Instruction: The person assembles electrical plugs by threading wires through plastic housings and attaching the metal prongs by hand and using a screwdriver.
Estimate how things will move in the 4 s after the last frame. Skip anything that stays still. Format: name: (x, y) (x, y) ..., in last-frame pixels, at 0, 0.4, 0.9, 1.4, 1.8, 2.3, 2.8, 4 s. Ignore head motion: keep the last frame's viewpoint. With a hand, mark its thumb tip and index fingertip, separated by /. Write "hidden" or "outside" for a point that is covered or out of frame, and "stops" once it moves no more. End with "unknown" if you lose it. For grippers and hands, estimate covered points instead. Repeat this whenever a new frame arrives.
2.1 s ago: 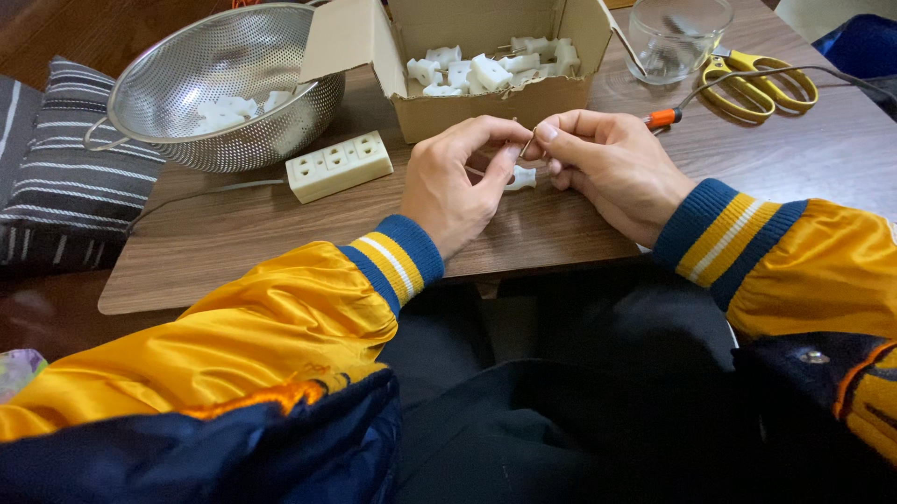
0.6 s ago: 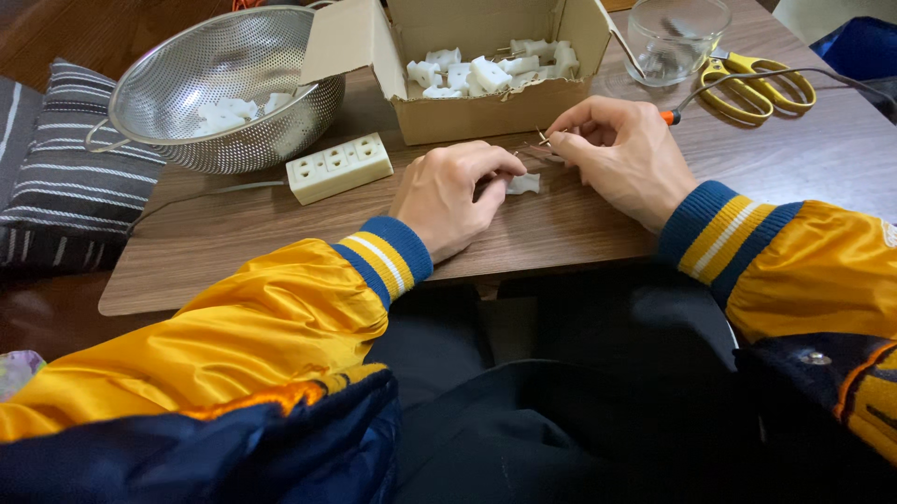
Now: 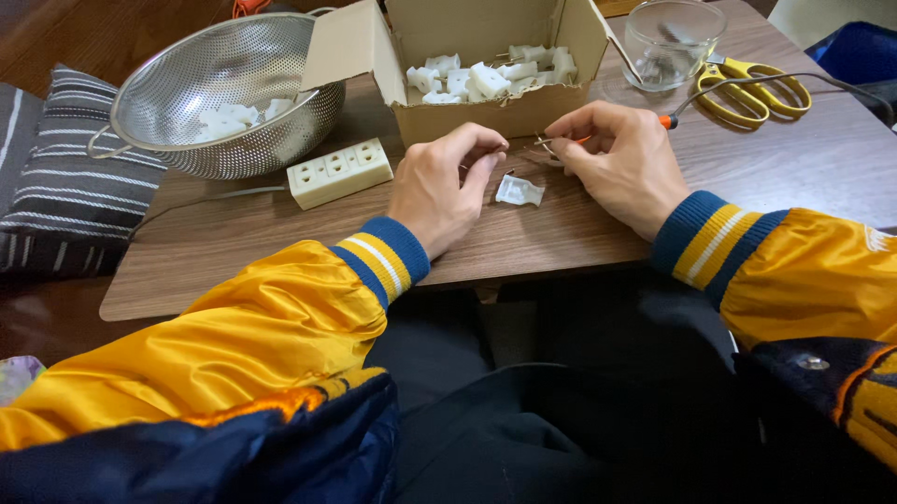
white plastic plug housing half: (520, 192) (520, 192) (520, 192) (520, 192) (520, 192) (520, 192) (526, 195) (497, 170)
left hand: (494, 154)/(506, 143) (501, 156)/(502, 151) (430, 102)/(419, 116) (524, 174)/(507, 171) (496, 136)/(474, 153) (517, 165)/(496, 162) (510, 204)/(533, 195) (484, 153)/(483, 138)
right hand: (562, 147)/(551, 129) (555, 136)/(556, 129) (565, 132)/(560, 129) (557, 134)/(557, 136) (556, 137)/(554, 136) (571, 144)/(555, 142) (580, 138)/(552, 148) (553, 145)/(540, 136)

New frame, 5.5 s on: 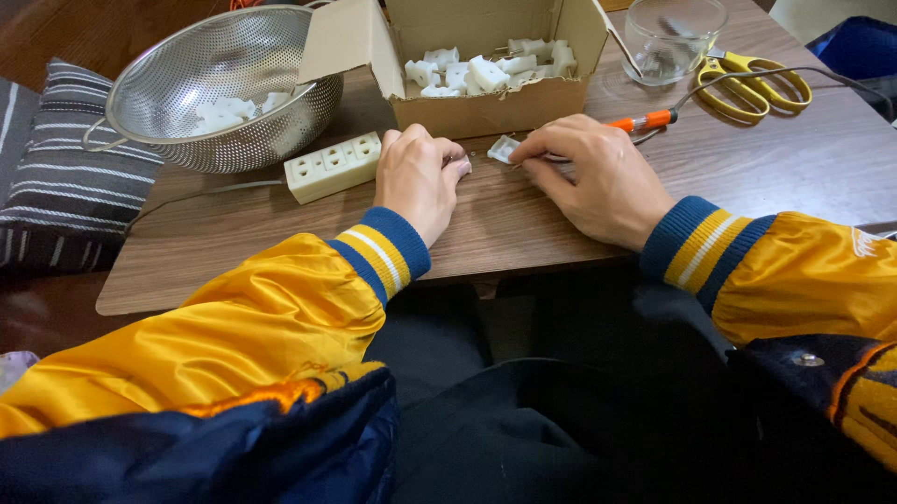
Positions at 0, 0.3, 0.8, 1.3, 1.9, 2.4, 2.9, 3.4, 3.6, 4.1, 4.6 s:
white plastic plug housing half: (464, 165) (474, 171) (508, 191) (505, 188) (516, 182) (511, 188) (511, 188) (511, 188) (507, 185) (514, 183) (518, 179)
left hand: (465, 166)/(462, 159) (479, 177)/(475, 166) (511, 195)/(515, 180) (507, 195)/(512, 184) (523, 199)/(523, 174) (506, 161)/(497, 131) (514, 168)/(513, 151) (500, 162)/(514, 146) (480, 164)/(494, 151) (490, 170)/(501, 165) (488, 168)/(501, 165)
right hand: (529, 165)/(518, 160) (538, 156)/(526, 150) (543, 149)/(534, 143) (542, 149)/(532, 143) (537, 151)/(529, 143) (530, 157)/(522, 145) (526, 162)/(517, 153) (513, 174)/(514, 145) (512, 193)/(515, 154) (513, 199)/(516, 175) (517, 195)/(518, 168)

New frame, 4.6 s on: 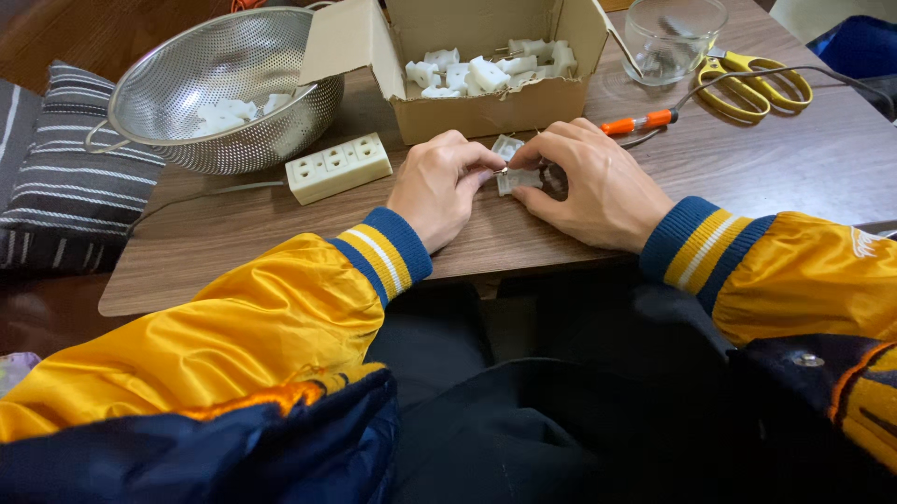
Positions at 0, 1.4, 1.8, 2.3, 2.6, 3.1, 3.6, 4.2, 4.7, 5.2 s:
left hand: (489, 169)/(502, 167) (479, 171)/(494, 177) (478, 174)/(493, 180) (478, 173)/(494, 178) (488, 173)/(493, 172) (491, 172)/(495, 171) (489, 173)/(496, 170) (487, 168)/(493, 164) (508, 158)/(514, 146) (507, 166)/(517, 158)
right hand: (518, 197)/(519, 169) (518, 194)/(516, 172) (518, 194)/(517, 174) (519, 193)/(515, 170) (519, 193)/(516, 176) (516, 189)/(514, 174) (519, 189)/(515, 177) (518, 185)/(512, 175) (522, 174)/(529, 152) (526, 170)/(533, 163)

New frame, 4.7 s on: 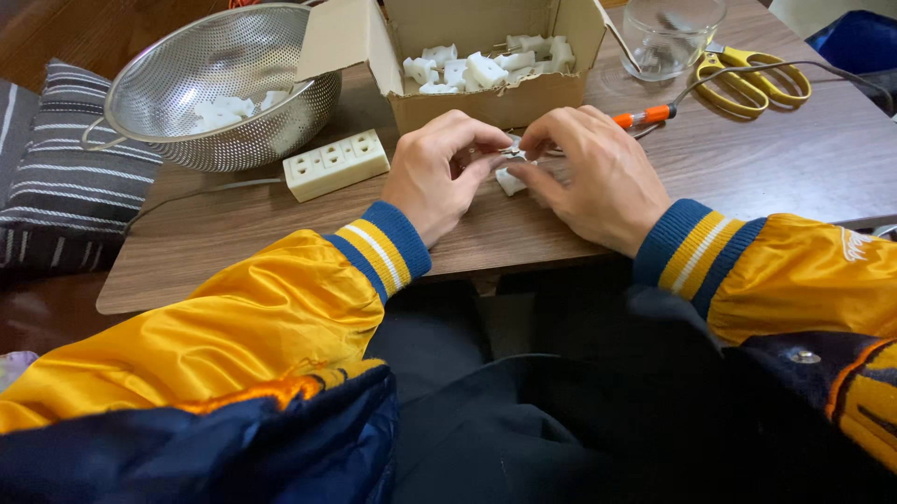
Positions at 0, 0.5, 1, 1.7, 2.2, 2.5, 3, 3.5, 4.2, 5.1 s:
white plastic plug housing half: (512, 181) (512, 181) (520, 174) (526, 171) (529, 170) (531, 169) (531, 170) (527, 173) (525, 173) (539, 165)
left hand: (506, 154)/(512, 142) (505, 162)/(515, 154) (488, 165)/(498, 161) (494, 164)/(506, 159) (492, 172)/(501, 172) (489, 174)/(501, 175) (490, 177)/(498, 177) (490, 171)/(500, 170) (483, 172)/(496, 173) (484, 162)/(489, 152)
right hand: (520, 170)/(527, 148) (524, 166)/(531, 159) (512, 182)/(513, 174) (520, 183)/(522, 168) (517, 184)/(522, 164) (517, 181)/(520, 167) (518, 184)/(521, 167) (520, 186)/(522, 170) (519, 185)/(514, 165) (524, 171)/(529, 157)

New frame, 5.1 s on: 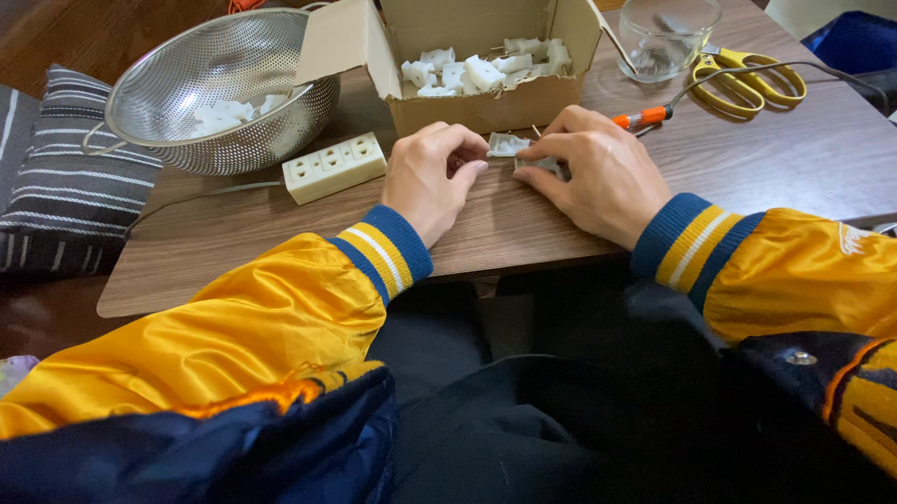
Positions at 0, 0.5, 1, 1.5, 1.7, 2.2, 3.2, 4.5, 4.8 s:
left hand: (482, 163)/(487, 153) (476, 143)/(494, 136) (480, 141)/(491, 132) (483, 138)/(484, 123) (481, 139)/(478, 123) (469, 137)/(480, 124) (470, 140)/(478, 122) (500, 148)/(516, 139) (503, 150)/(508, 136)

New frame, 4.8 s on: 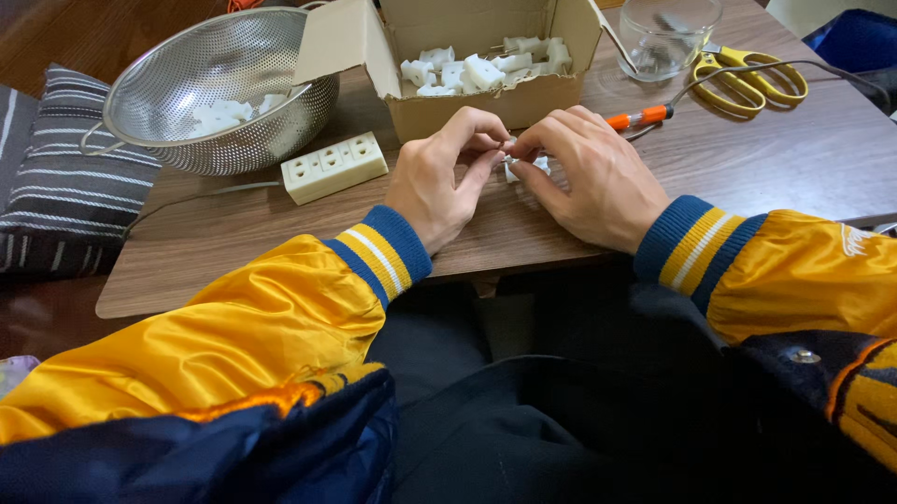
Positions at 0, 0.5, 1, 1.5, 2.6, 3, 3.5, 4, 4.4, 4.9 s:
left hand: (502, 151)/(508, 136) (504, 157)/(505, 149) (508, 159)/(516, 146) (502, 159)/(509, 150) (498, 168)/(511, 162) (498, 174)/(510, 170) (499, 177)/(509, 174) (492, 176)/(507, 174) (494, 180)/(503, 179) (492, 179)/(499, 182)

